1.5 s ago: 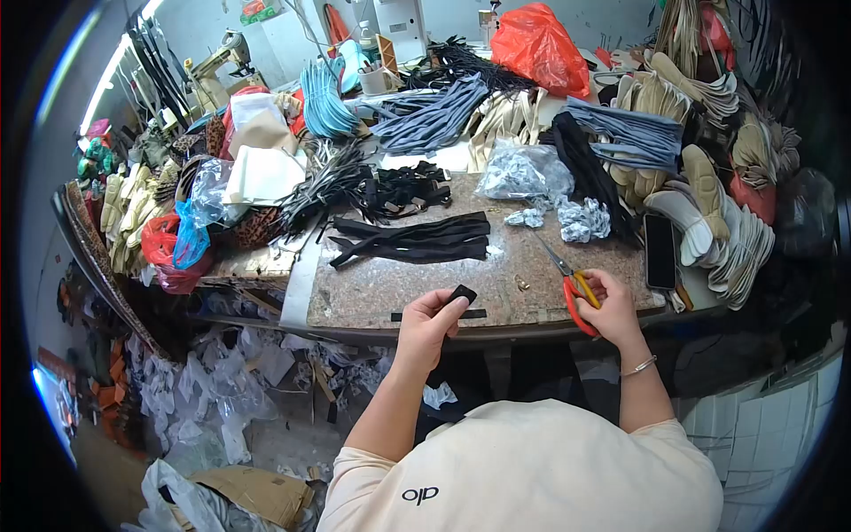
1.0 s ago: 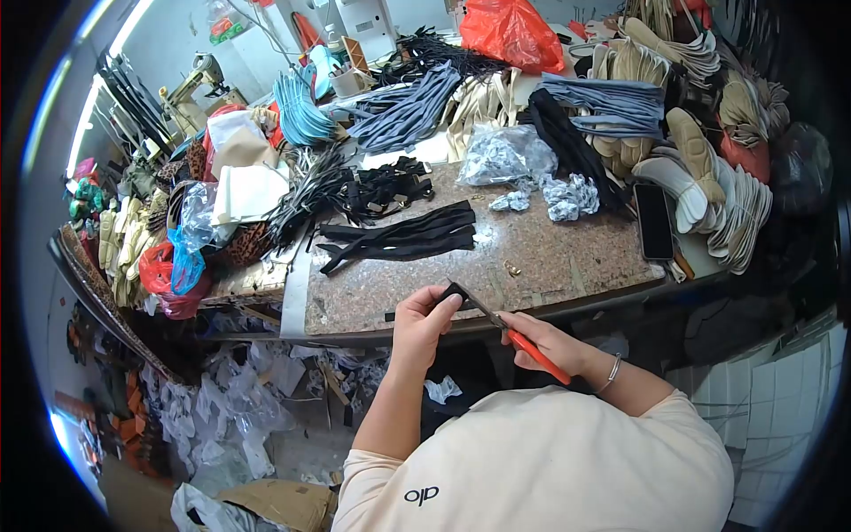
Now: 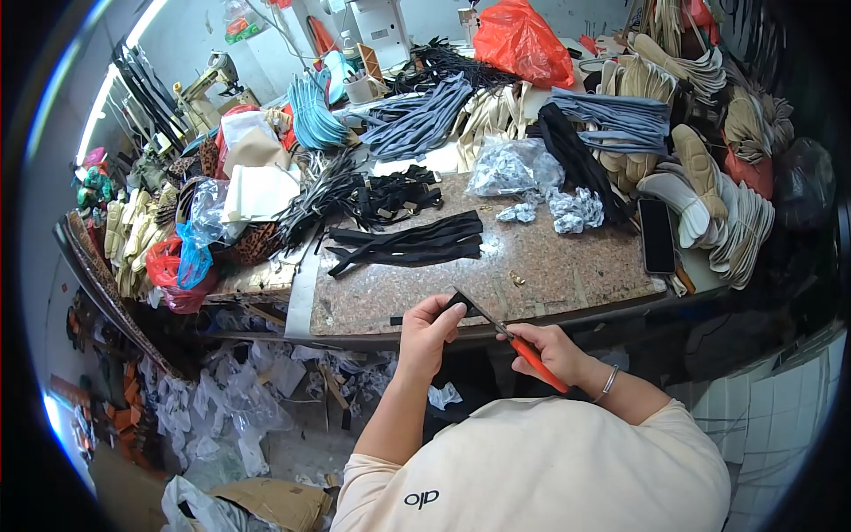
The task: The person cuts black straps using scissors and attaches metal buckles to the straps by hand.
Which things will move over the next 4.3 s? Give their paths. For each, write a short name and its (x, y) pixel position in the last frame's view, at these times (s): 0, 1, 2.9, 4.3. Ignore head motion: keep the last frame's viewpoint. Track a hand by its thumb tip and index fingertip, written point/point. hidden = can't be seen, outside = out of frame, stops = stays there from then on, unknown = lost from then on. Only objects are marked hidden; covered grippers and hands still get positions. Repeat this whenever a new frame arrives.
scissors with red and yellow handles: (513, 340) (588, 264) stops
black strap: (459, 302) hidden (482, 293) (483, 299)
small gold metal buckle: (517, 279) hidden (493, 290) (488, 298)
right hand: (513, 367)/(501, 338) (520, 282)/(519, 270) (499, 283)/(490, 278) (490, 309)/(492, 304)

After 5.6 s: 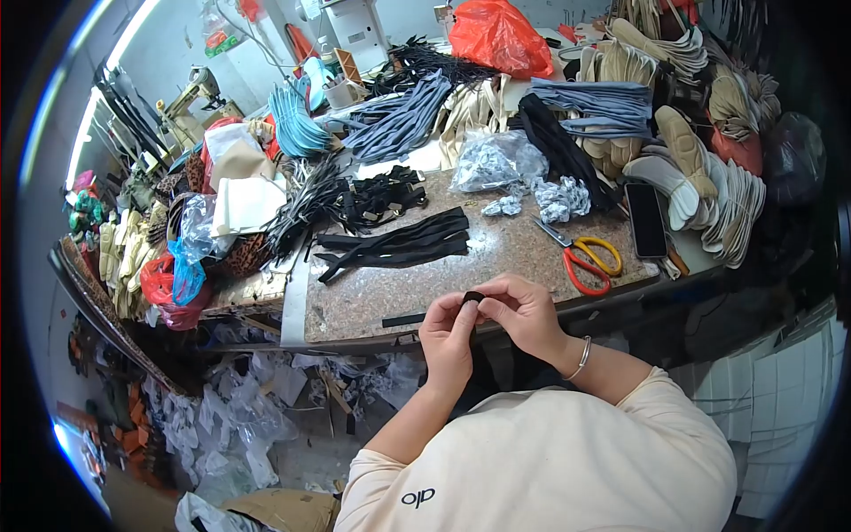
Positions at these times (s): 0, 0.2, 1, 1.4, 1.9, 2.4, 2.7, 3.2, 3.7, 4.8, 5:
black strap: (472, 299) (477, 301) (472, 294) (461, 293) (457, 304) (453, 312) (449, 305) (425, 290) (446, 257) (475, 203) (479, 208)
small gold metal buckle: (478, 298) (478, 299) (452, 260) (438, 241) (408, 239) (416, 251) (416, 249) (365, 219) (380, 171) (485, 132) (478, 127)
left hand: (474, 308)/(471, 300) (478, 311)/(475, 304) (469, 289)/(472, 290) (426, 248)/(433, 248) (392, 244)/(399, 243) (404, 257)/(411, 256) (404, 254)/(412, 253) (357, 226)/(363, 227) (373, 167)/(373, 169) (481, 221)/(474, 194) (486, 202)/(482, 184)
right hand: (482, 304)/(477, 297) (483, 301)/(477, 293) (489, 285)/(480, 281) (458, 292)/(448, 283) (491, 306)/(476, 279) (627, 264)/(653, 203) (515, 230)/(524, 177) (474, 348)/(466, 350) (505, 333)/(497, 328) (497, 145)/(483, 147) (483, 139)/(473, 144)

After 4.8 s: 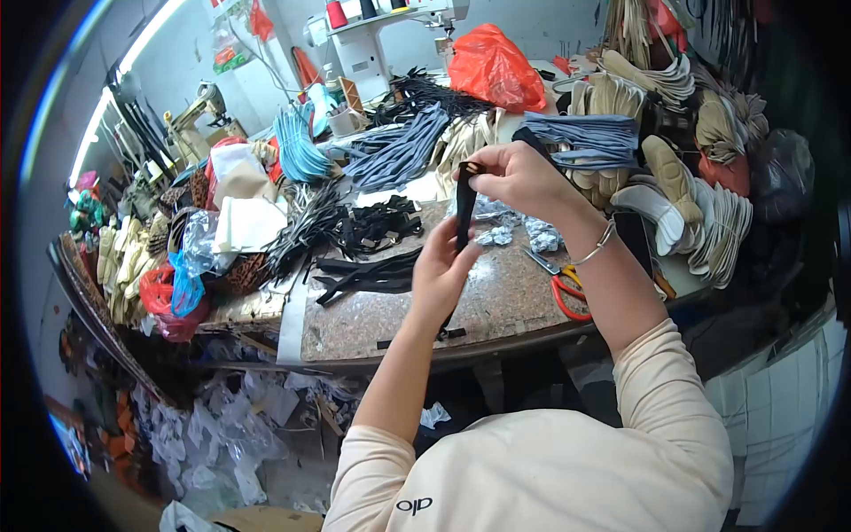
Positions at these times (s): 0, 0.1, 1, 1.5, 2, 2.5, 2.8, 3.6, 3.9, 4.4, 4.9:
black strap: (463, 233) (466, 238) (462, 239) (454, 227) (436, 237) (452, 227) (453, 240) (462, 249) (464, 249) (420, 254) (469, 264)
small gold metal buckle: (472, 168) (465, 164) (455, 205) (436, 190) (415, 174) (452, 240) (459, 246) (467, 253) (469, 257) (412, 230) hidden
left hand: (469, 250)/(462, 225) (472, 232)/(470, 215) (433, 228)/(443, 224) (419, 220)/(434, 209) (388, 159)/(411, 155) (444, 224)/(445, 229) (452, 233)/(449, 234) (457, 249)/(454, 234) (459, 252)/(457, 240) (405, 228)/(407, 222) (466, 277)/(467, 271)
right hand: (482, 180)/(470, 181) (469, 175)/(461, 180) (461, 204)/(449, 194) (451, 219)/(438, 202) (432, 216)/(426, 207) (454, 186)/(449, 189) (450, 194)/(449, 199) (448, 203)/(447, 201) (454, 206)/(451, 211) (457, 298)/(445, 272) (473, 217)/(468, 211)

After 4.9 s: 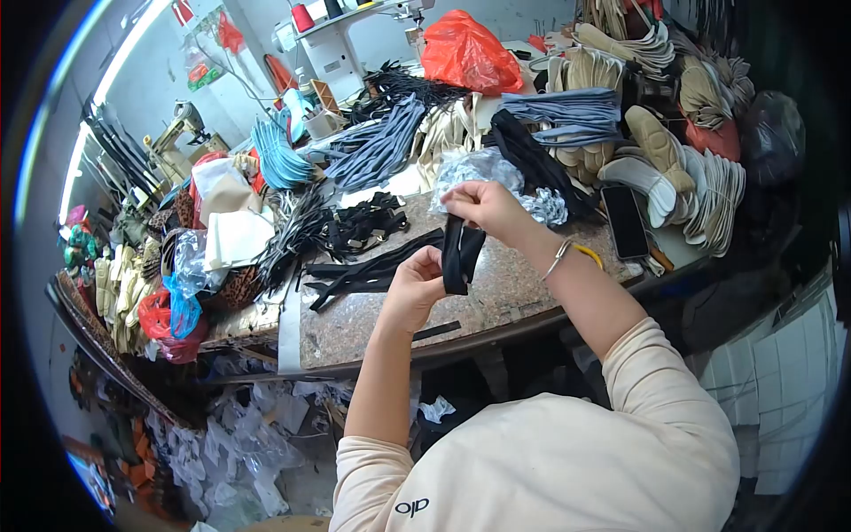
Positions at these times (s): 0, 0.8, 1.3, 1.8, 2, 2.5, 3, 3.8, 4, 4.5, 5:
black strap: (456, 255) (426, 238) (444, 240) (447, 241) (446, 265) (452, 250) (448, 262) (462, 268) (461, 273) (474, 276) (473, 276)
left hand: (454, 270)/(455, 263) (414, 255)/(418, 246) (430, 264)/(436, 252) (441, 270)/(440, 251) (444, 279)/(447, 262) (437, 276)/(443, 265) (441, 282)/(441, 274) (461, 295)/(455, 290) (462, 300)/(456, 291) (466, 300)/(457, 274) (472, 300)/(470, 290)
right hand: (456, 207)/(450, 201) (456, 287)/(438, 279) (448, 274)/(447, 272) (448, 260)/(449, 254) (451, 263)/(448, 260) (453, 270)/(445, 269) (460, 273)/(450, 269) (474, 266)/(476, 264) (471, 265)/(476, 261) (481, 259)/(488, 262) (477, 259)/(477, 257)

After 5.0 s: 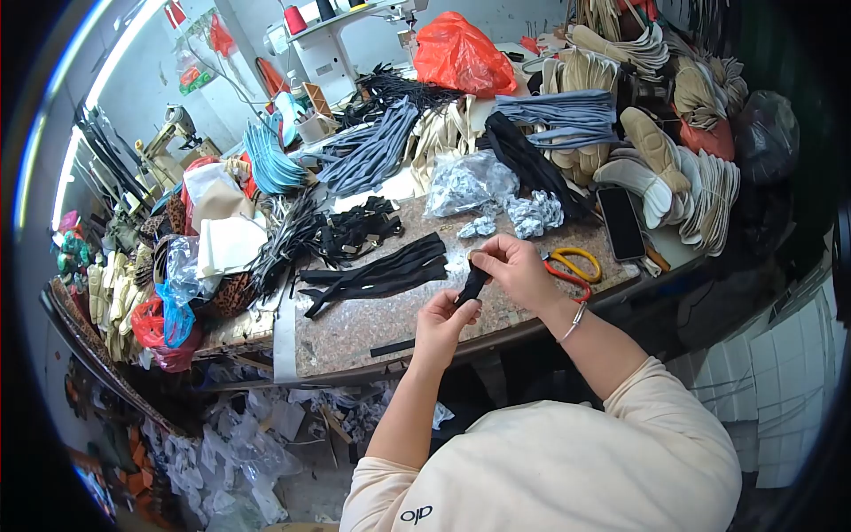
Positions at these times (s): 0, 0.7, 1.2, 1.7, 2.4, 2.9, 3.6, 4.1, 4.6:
black strap: (472, 283) (462, 287) (456, 297) (447, 284) (466, 288) (459, 282) (457, 275) (461, 280) (446, 277)
left hand: (471, 308)/(468, 297) (452, 291)/(451, 283) (442, 295)/(439, 289) (430, 296)/(428, 294) (461, 301)/(460, 300) (450, 298)/(448, 291) (447, 287)/(448, 281) (452, 295)/(454, 291) (424, 283)/(429, 285)
right hand: (476, 266)/(476, 264) (484, 301)/(474, 293) (473, 288)/(467, 284) (464, 287)/(463, 281) (471, 267)/(471, 269) (469, 278)/(468, 276) (466, 267)/(463, 264) (468, 266)/(466, 270) (461, 279)/(456, 271)

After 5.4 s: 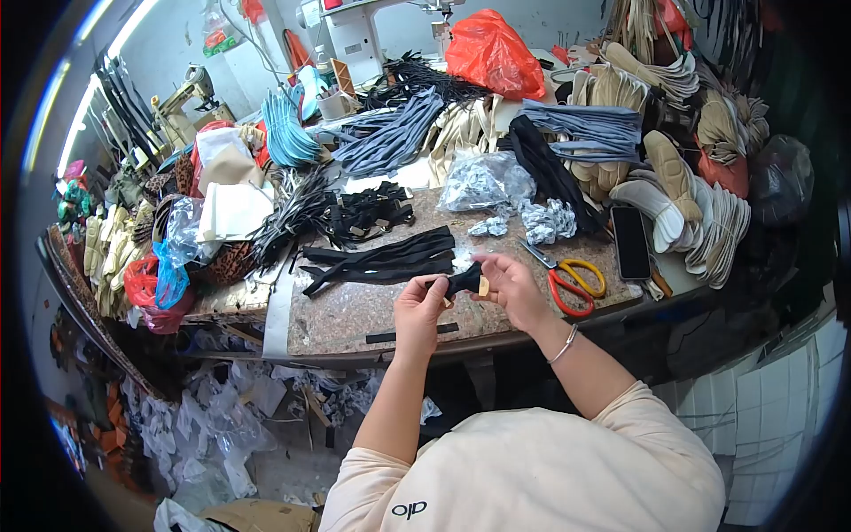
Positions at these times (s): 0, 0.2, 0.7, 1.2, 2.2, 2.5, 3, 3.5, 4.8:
small clump of plastic-wrapped buckles: (488, 227) (488, 227) (488, 227) (488, 227) (488, 227) (488, 227) (490, 228) (450, 264) (450, 286)
left hand: (441, 282)/(441, 282) (459, 288)/(456, 286) (444, 280)/(444, 279) (462, 286)/(462, 278) (417, 263)/(420, 275) (406, 260)/(424, 260) (506, 330)/(513, 323) (438, 275)/(439, 269) (452, 297)/(451, 285)
right hand: (479, 271)/(474, 264) (481, 268)/(478, 268) (474, 271)/(472, 271) (475, 274)/(471, 272) (471, 284)/(471, 259) (530, 251)/(533, 238) (504, 229)/(501, 219) (458, 281)/(460, 286) (461, 296)/(462, 307)

